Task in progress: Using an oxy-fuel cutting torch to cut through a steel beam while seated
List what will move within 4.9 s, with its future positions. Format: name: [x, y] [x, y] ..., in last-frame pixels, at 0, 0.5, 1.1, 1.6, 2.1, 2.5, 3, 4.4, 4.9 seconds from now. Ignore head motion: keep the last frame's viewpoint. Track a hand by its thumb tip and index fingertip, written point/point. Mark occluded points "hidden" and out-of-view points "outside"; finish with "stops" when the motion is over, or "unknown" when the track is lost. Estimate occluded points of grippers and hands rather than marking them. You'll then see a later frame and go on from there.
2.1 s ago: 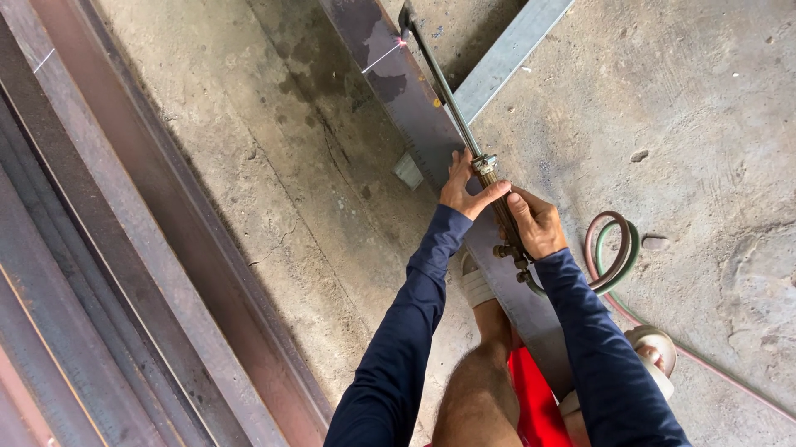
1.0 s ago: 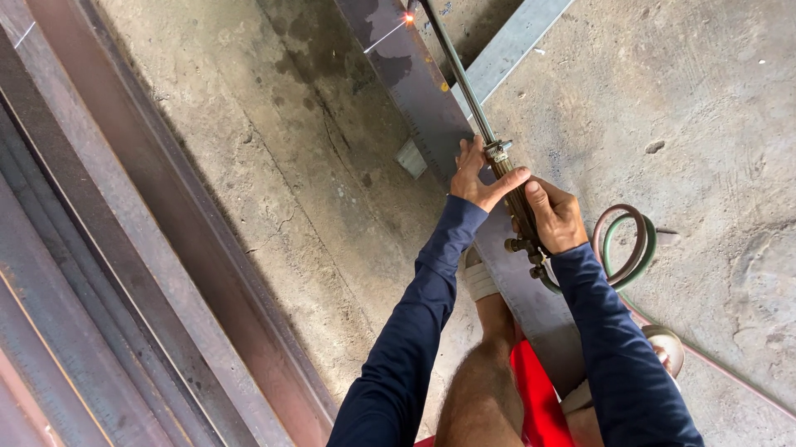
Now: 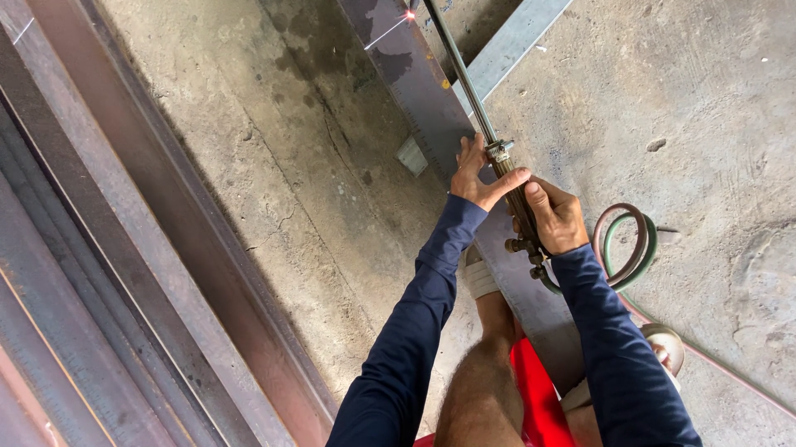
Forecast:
left hand: [525, 178]/[480, 134] [523, 177]/[478, 134] [523, 177]/[478, 134] [524, 177]/[498, 149] [522, 177]/[481, 134] stops

